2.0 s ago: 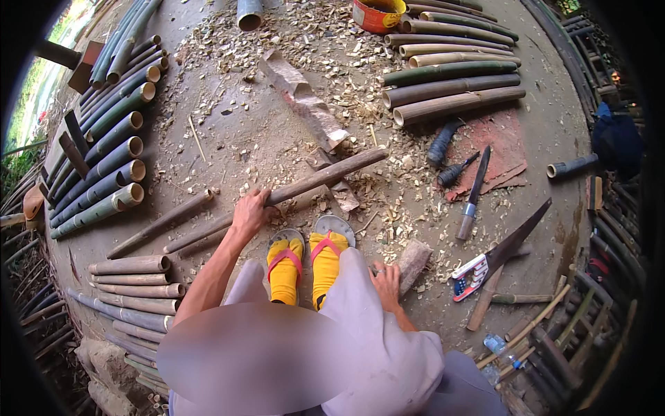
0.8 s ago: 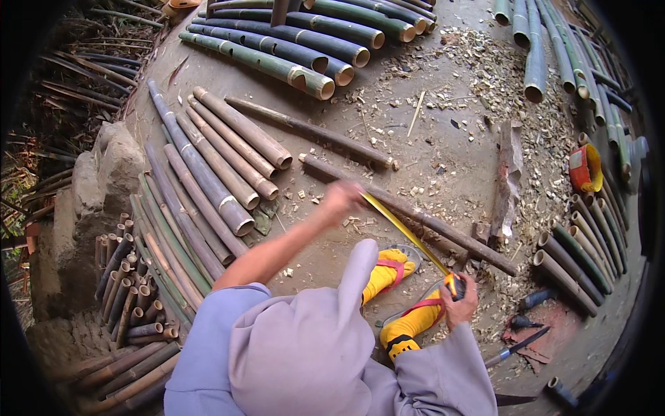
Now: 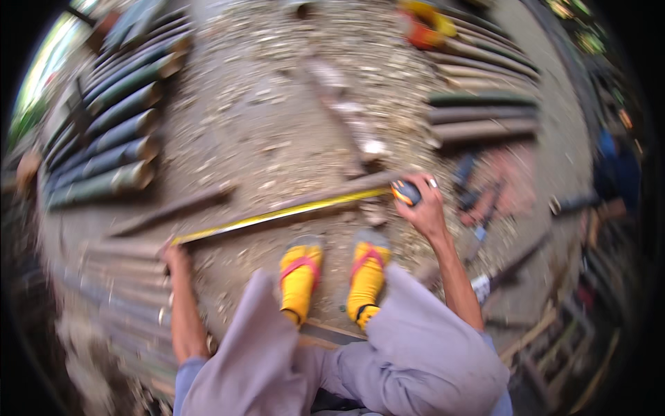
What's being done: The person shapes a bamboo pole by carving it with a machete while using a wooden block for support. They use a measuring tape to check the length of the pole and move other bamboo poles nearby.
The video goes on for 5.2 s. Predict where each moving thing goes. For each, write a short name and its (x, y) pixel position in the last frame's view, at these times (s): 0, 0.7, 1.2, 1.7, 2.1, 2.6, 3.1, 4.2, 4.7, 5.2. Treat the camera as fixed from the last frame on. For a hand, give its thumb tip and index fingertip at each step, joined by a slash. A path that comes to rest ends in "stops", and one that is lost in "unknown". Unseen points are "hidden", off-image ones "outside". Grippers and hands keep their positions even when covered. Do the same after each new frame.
long brown bamboo pole: (296, 204) (296, 204) (296, 204) (296, 204) (296, 204) (320, 197) (277, 202) (276, 198) (311, 219) (295, 191)
yellow and black tape measure: (405, 192) (436, 180) (354, 246) (317, 259) (357, 249) (470, 240) stops
hand saw with flag-pattern handle: (504, 272) (504, 272) (504, 272) (504, 272) (504, 272) (504, 272) (504, 272) (504, 272) (500, 287) (517, 280)
small wooden support block: (371, 203) (371, 203) (371, 203) (371, 203) (371, 203) (361, 191) (340, 190) (340, 180) stops
left hand: (169, 237)/(172, 234) (162, 231)/(165, 234) (161, 238)/(162, 239) (183, 238)/(187, 240) (321, 241)/(315, 226) (287, 212)/(293, 193) (231, 224)/(234, 205) (226, 217)/(227, 192) (324, 180)/(332, 167) (369, 172)/(360, 169)
right hand: (401, 204)/(408, 180) (435, 187)/(443, 167) (354, 258)/(363, 232) (310, 269)/(323, 246) (349, 258)/(364, 237) (357, 223)/(378, 203) (337, 219)/(356, 207) (456, 244)/(464, 233) (450, 306)/(462, 297) (482, 329)/(492, 321)

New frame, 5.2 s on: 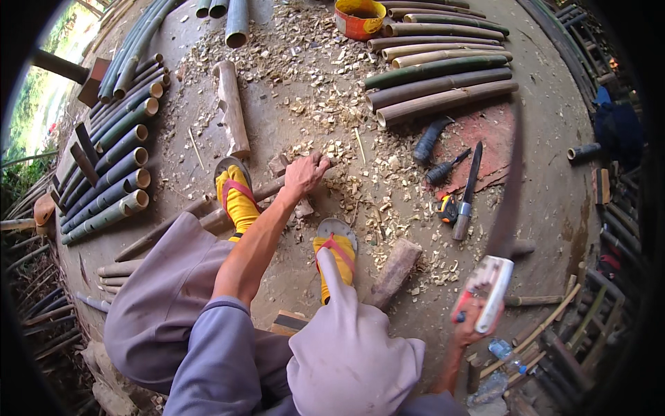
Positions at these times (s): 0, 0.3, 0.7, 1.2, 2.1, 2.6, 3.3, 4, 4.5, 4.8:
hand saw with flag-pattern handle: (500, 239) (360, 200) (356, 215) (361, 230) (361, 231) (353, 210) (343, 182) (364, 233) (365, 234) (372, 241)
right hand: (473, 304)/(485, 293) (379, 265)/(388, 242) (371, 274)/(382, 247) (382, 287)/(390, 266) (377, 289)/(384, 268) unknown

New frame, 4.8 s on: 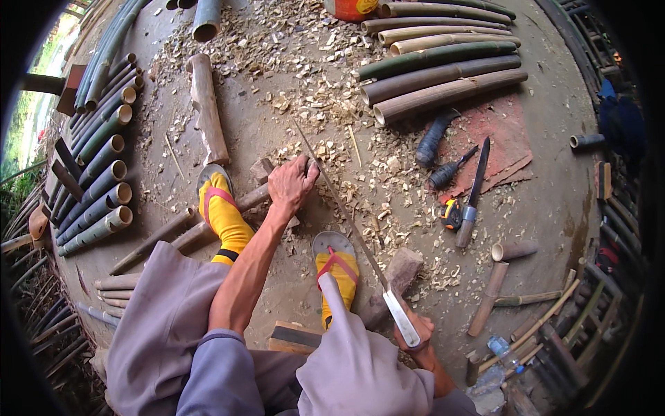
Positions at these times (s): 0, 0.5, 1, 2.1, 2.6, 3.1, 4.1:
long brown bamboo pole: (245, 202) (242, 205) (245, 203) (219, 221) (126, 270) (109, 293) (104, 259)
hand saw with flag-pattern handle: (369, 258) (354, 232) (483, 189) (496, 239) stops
machete with grey handle: (475, 192) (475, 192) (475, 192) (475, 192) (475, 192) (475, 192) (460, 182)
long notched wooden block: (208, 109) (208, 109) (208, 109) (208, 109) (211, 105) (244, 210) (250, 197)
left hand: (315, 165)/(303, 166) (311, 168)/(301, 166) (315, 167)/(315, 154) (204, 227)/(213, 228) (107, 288)/(103, 263) (60, 313)/(58, 291) (77, 252)/(84, 253)
right hand: (397, 319)/(401, 298) (380, 293)/(383, 275) (470, 255)/(482, 247) (277, 190)/(268, 172) (214, 148)/(234, 112) (284, 179)/(288, 160) (438, 217)/(457, 205)

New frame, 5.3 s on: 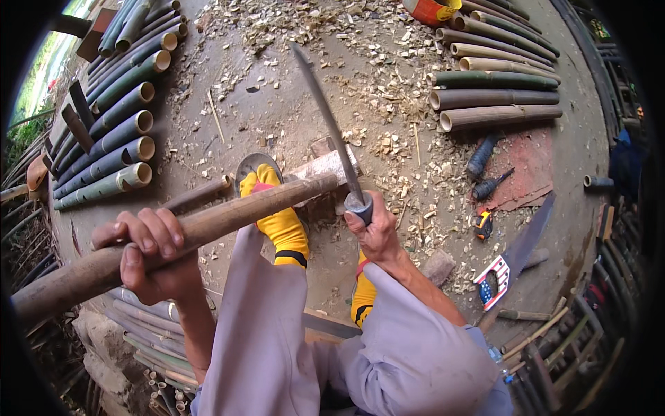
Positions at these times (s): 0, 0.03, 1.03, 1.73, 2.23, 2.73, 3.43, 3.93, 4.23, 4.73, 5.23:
long brown bamboo pole: (182, 235) (183, 234) (178, 226) (193, 241) (184, 231) (189, 233) (202, 240) (187, 230) (196, 236) (187, 231) (198, 240)
machete with grey handle: (332, 130) (332, 142) (333, 150) (334, 154) (324, 157) (348, 136) (338, 152) (342, 144) (335, 152) (335, 142) (351, 191)
left hand: (129, 253)/(114, 223) (129, 254)/(114, 224) (103, 228)/(107, 214) (128, 268)/(112, 244) (97, 235)/(99, 229) (108, 257)/(100, 242) (133, 287)/(110, 253) (101, 248)/(106, 235) (109, 267)/(96, 244) (94, 251)/(104, 244) (113, 277)/(99, 254)
right hand: (342, 210)/(358, 202) (342, 208)/(358, 201) (346, 206)/(360, 198) (345, 202)/(360, 196) (342, 212)/(356, 201) (353, 207)/(366, 200) (354, 204)/(367, 201) (357, 209)/(369, 201) (352, 205)/(365, 201) (352, 209)/(365, 200) (348, 213)/(364, 204)

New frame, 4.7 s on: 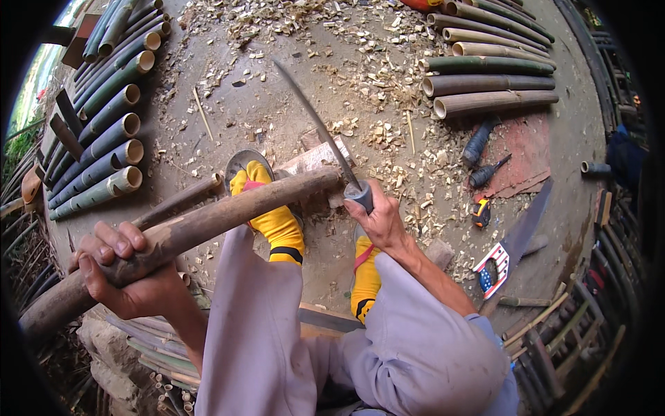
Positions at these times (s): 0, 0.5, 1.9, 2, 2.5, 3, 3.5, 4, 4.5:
long brown bamboo pole: (177, 237) (188, 246) (48, 321) (48, 337) hidden hidden hidden hidden hidden
machete with grey handle: (326, 135) (346, 184) (362, 102) (360, 46) (146, 268) (174, 247) (176, 223) (152, 251) (130, 332)
left hand: (86, 266)/(96, 257) (106, 290)/(91, 269) (54, 320)/(38, 267) (46, 340)/(28, 296) unknown
right hand: (346, 203)/(360, 193) (343, 206)/(359, 197) (389, 172)/(401, 166) (411, 151)/(427, 136) (264, 285)/(268, 251) (262, 282)/(268, 245) (270, 260)/(279, 229) (249, 305)/(260, 269) (247, 331)/(234, 308)

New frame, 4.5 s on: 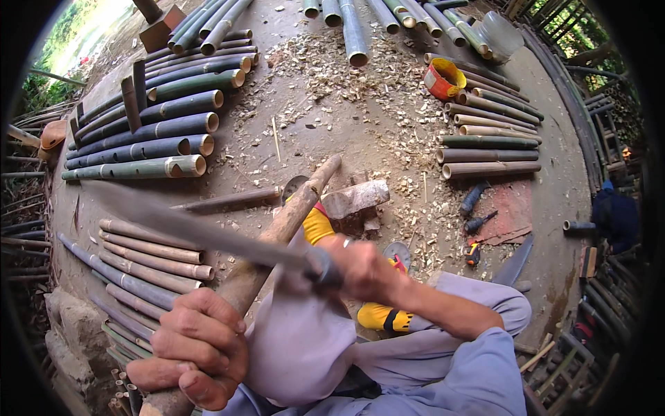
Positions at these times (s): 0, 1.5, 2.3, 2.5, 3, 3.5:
long brown bamboo pole: (247, 276) (285, 170) (515, 227) (517, 248) (519, 258) (519, 258)
hand saw with flag-pattern handle: (514, 265) (514, 265) (514, 265) (514, 265) (504, 285) (484, 345)
machete with grey handle: (229, 241) (500, 206) stops
left hand: (188, 382)/(180, 367) (240, 104)/(244, 98) (392, 178)/(392, 166) (363, 186)/(362, 178) (356, 194)/(354, 186) (246, 189)/(249, 168)
right hand: (317, 279)/(320, 251) (481, 217)/(494, 220) (455, 250)/(455, 255) (482, 259)/(483, 267) (481, 306)/(482, 314) (471, 346)/(469, 353)

